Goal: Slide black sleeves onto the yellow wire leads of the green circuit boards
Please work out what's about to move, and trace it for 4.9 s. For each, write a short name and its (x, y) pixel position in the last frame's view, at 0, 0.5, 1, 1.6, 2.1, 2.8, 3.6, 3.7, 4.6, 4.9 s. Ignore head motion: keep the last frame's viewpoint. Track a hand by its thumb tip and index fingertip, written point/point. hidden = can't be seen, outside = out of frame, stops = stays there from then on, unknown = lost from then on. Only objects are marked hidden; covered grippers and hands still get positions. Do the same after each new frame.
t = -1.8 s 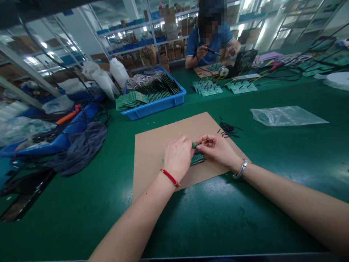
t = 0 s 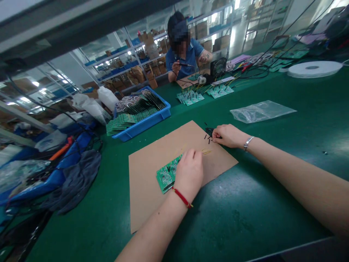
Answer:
short black sleeve: (213, 136) (204, 131) (199, 138) (198, 140) (198, 140) (197, 141) (196, 142) (196, 143) (191, 146) (179, 161)
left hand: (201, 161)/(204, 159) (194, 150)/(198, 151) (195, 147)/(197, 151) (195, 147)/(196, 152) (195, 147)/(196, 152) (196, 148)/(197, 152) (195, 147)/(197, 152) (196, 147)/(197, 150) (192, 153)/(193, 148) (171, 147)/(171, 140)
right hand: (216, 139)/(216, 140) (204, 132)/(203, 131) (200, 135)/(200, 137) (199, 136)/(200, 138) (199, 136)/(200, 138) (198, 137)/(200, 139) (197, 139)/(199, 140) (196, 140)/(198, 142) (195, 142)/(194, 146) (196, 140)/(195, 145)

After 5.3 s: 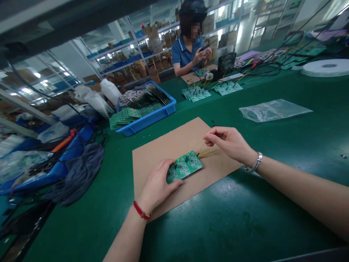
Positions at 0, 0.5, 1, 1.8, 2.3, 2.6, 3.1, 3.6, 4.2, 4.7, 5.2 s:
green circuit board with yellow leads: (184, 166) (173, 140) stops
short black sleeve: (187, 158) (183, 130) stops
short black sleeve: hidden hidden hidden hidden hidden (210, 133) (193, 141) (177, 148) (178, 147) (177, 150) (178, 151)
left hand: (181, 180)/(177, 162) (173, 149)/(166, 139) (162, 159)/(160, 152) (183, 164)/(183, 167) (184, 165)/(184, 166) (179, 161)/(181, 165) (184, 165)/(184, 168) (178, 161)/(178, 163) stops
right hand: (206, 135)/(206, 139) (218, 125)/(214, 123) (215, 137)/(211, 136) (218, 139)/(218, 141) (216, 138)/(219, 139) (214, 133)/(213, 132) (194, 141)/(195, 141) (179, 148)/(181, 143) (181, 148)/(183, 143) (180, 151)/(178, 145) (182, 145)/(183, 146)

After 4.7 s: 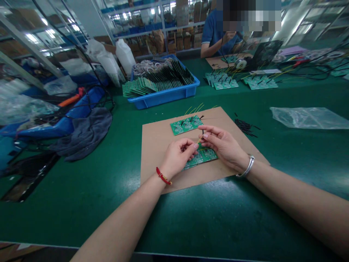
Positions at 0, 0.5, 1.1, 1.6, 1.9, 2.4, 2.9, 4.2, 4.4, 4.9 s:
short black sleeve: (203, 132) (206, 133) (204, 134) (202, 137) (198, 142) (193, 142) (187, 144) (186, 151) stops
left hand: (198, 144)/(197, 150) (197, 145)/(197, 149) (197, 144)/(197, 150) (197, 144)/(196, 149) (198, 146)/(195, 147) (197, 147)/(194, 145) (192, 147)/(193, 148) (164, 124)/(162, 129) (175, 133)/(176, 135) (243, 202)/(241, 201)
right hand: (202, 135)/(200, 128) (208, 128)/(207, 130) (206, 130)/(207, 132) (204, 131)/(204, 134) (198, 140)/(198, 140) (197, 138)/(194, 134) (194, 138)/(191, 139) (253, 119)/(248, 122) (249, 128)/(247, 127) (252, 129)/(250, 130)

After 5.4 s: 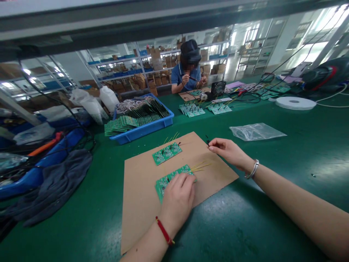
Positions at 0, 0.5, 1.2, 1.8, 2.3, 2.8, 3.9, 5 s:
short black sleeve: (208, 145) (207, 144) (204, 149) (202, 153) (201, 154) (199, 157) (204, 154) (199, 160)
left hand: (193, 184)/(198, 181) (195, 167)/(196, 169) stops
right hand: (208, 148)/(208, 149) (207, 147)/(207, 148) (204, 152)/(204, 152) (201, 156)/(202, 157) (200, 156)/(201, 157) (198, 161)/(199, 160) (201, 155)/(198, 156) (200, 157)/(199, 157)

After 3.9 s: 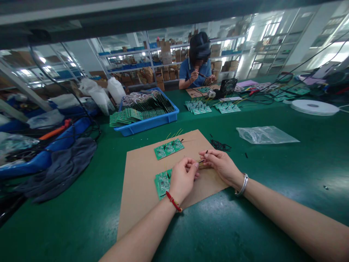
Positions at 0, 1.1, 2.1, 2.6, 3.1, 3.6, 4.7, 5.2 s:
short black sleeve: (206, 153) (200, 159) (194, 164) (192, 163) (183, 164) hidden (180, 171) hidden
left hand: (197, 163)/(197, 167) (198, 163)/(198, 166) (185, 170)/(191, 162) (193, 163)/(197, 164) (183, 161)/(188, 163) (189, 161)/(193, 155) (230, 224)/(231, 220) (200, 164)/(204, 164)
right hand: (203, 154)/(201, 155) (203, 156)/(201, 156) (198, 160)/(194, 155) (198, 161)/(193, 154) (196, 168)/(190, 167) (195, 165)/(192, 166) (197, 169)/(195, 167) (206, 158)/(205, 159)

